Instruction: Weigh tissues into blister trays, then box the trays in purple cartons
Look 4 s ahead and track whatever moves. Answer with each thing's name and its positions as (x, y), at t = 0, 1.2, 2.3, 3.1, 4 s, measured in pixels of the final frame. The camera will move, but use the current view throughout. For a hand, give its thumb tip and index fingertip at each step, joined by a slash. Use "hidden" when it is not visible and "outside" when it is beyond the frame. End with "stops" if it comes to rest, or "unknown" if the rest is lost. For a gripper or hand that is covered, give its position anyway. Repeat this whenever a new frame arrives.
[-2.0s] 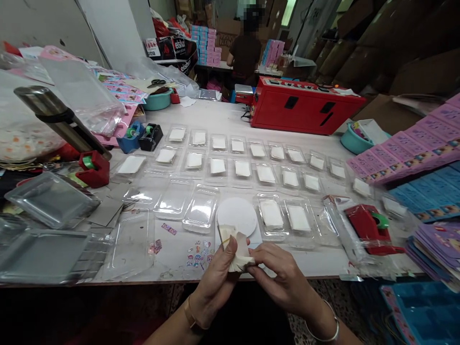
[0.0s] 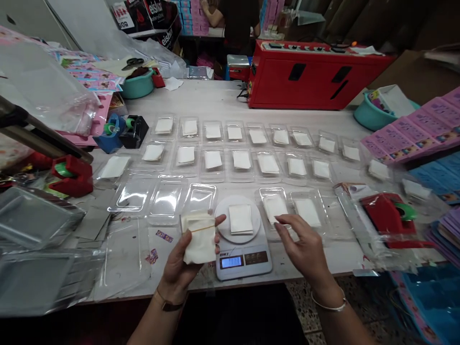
large rubber-banded tissue bundle: (199, 238) (205, 243) (216, 234) (207, 235) (235, 257)
left hand: (195, 230)/(210, 215) (204, 236)/(201, 216) (217, 227)/(216, 208) (205, 228)/(209, 208) (230, 250)/(237, 224)
right hand: (278, 226)/(274, 222) (252, 236)/(254, 212) (248, 224)/(247, 230) (251, 217)/(249, 222) (246, 287)/(236, 283)

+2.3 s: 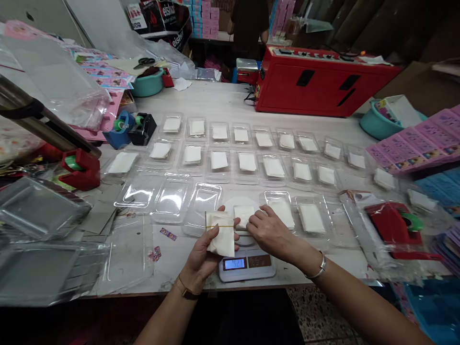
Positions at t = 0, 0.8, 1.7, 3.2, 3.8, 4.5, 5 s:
large rubber-banded tissue bundle: (221, 234) (213, 235) (240, 258) (208, 256) stops
left hand: (223, 227)/(220, 208) (212, 227)/(214, 208) (237, 250)/(242, 225) (207, 265)/(211, 223) (206, 261)/(210, 224) (206, 262)/(209, 225) (208, 261)/(211, 222)
right hand: (252, 226)/(251, 232) (256, 218)/(254, 224) (252, 288)/(241, 284) (251, 228)/(252, 233) (253, 227)/(252, 232) (252, 228)/(250, 232) (247, 213)/(247, 212)

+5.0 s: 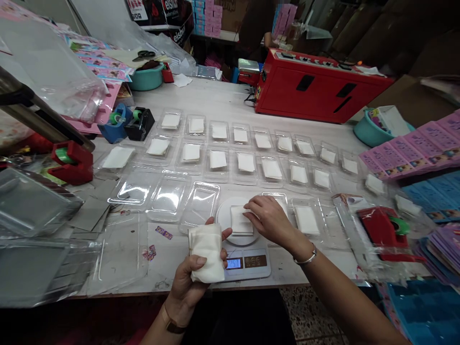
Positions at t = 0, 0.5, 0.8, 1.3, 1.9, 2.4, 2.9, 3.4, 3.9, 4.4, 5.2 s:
large rubber-banded tissue bundle: (206, 253) (223, 244) (222, 243) (219, 243) (195, 240) (198, 241) (198, 241) (218, 245) stops
thin white tissue sheet: hidden hidden hidden (244, 217) (260, 224) (261, 226) (257, 229) (244, 220) hidden hidden hidden
left hand: (206, 261)/(209, 222) (223, 250)/(223, 218) (224, 249)/(225, 217) (219, 250)/(220, 217) (196, 247)/(195, 210) (199, 248)/(198, 210) (198, 248)/(198, 210) (219, 252)/(220, 217) (225, 246)/(224, 218) (224, 245)/(223, 217) (222, 248)/(222, 218)
right hand: (245, 213)/(245, 213) (246, 207)/(244, 211) (247, 208)/(244, 211) (248, 208)/(245, 212) (276, 217)/(274, 223) (278, 218)/(276, 226) (268, 218)/(268, 225) (248, 207)/(247, 213) (246, 206)/(240, 207) (244, 208)/(238, 209) (248, 210)/(244, 216)

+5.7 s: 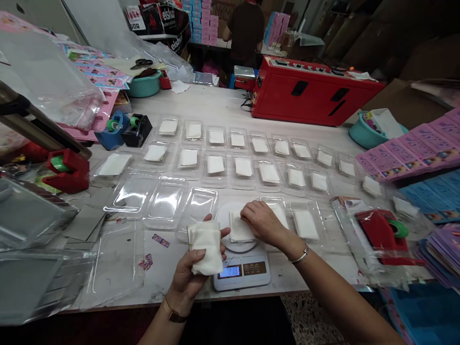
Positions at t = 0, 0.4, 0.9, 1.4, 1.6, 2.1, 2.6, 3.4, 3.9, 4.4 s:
large rubber-banded tissue bundle: (206, 247) (221, 252) (221, 251) (221, 251) (221, 250) (221, 250) (205, 246) (224, 260) (179, 259) (221, 259)
left hand: (206, 252)/(208, 219) (223, 257)/(222, 226) (224, 255)/(223, 225) (223, 256)/(221, 226) (223, 255)/(222, 226) (224, 256)/(224, 225) (205, 251)/(206, 218) (229, 262)/(235, 232) (180, 268)/(182, 220) (223, 267)/(226, 227)
right hand: (245, 214)/(244, 220) (240, 216)/(239, 218) (240, 215)/(240, 220) (239, 215)/(239, 219) (239, 215)/(239, 218) (241, 215)/(240, 219) (250, 213)/(249, 219) (228, 242)/(226, 246) (273, 221)/(270, 225) (241, 220)/(243, 213)

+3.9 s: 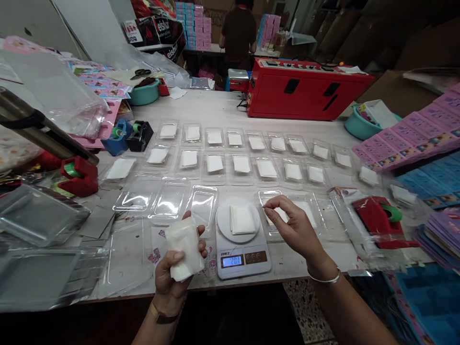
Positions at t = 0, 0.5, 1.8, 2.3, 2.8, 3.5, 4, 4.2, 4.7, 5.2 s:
large rubber-banded tissue bundle: (184, 248) (223, 248) hidden hidden hidden (214, 257) (217, 240) (218, 238) (216, 240) (208, 245)
small white tissue stack: (242, 219) (242, 218) (340, 219) (328, 214) stops
thin translucent tissue sheet: hidden hidden hidden hidden hidden (312, 228) (243, 224) (244, 220) (244, 220) (239, 217)
left hand: (185, 254)/(185, 214) (224, 254)/(226, 220) unknown
right hand: (268, 209)/(266, 214) (241, 214)/(242, 207) (334, 214)/(337, 212) (321, 208)/(319, 202) (333, 199)/(329, 200) (297, 211)/(295, 214) (239, 211)/(238, 209) (244, 211)/(244, 199) (265, 234)/(265, 238) (246, 211)/(249, 213)

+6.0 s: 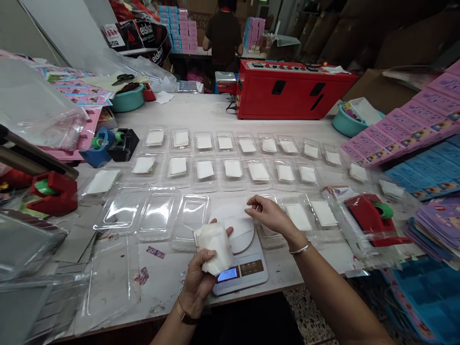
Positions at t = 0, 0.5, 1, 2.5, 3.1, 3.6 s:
large rubber-banded tissue bundle: (214, 248) (197, 267) (203, 265) (227, 268) (230, 269) (228, 259)
left hand: (216, 253)/(211, 225) (200, 274)/(198, 235) (204, 273)/(207, 231) (216, 255)/(234, 239) (214, 252)/(233, 240) (215, 237)/(227, 231)
right hand: (246, 212)/(247, 209) (238, 215)/(238, 219) (224, 219)/(226, 224) (242, 280)/(245, 288) (247, 266)/(252, 280) (252, 246)/(253, 256)

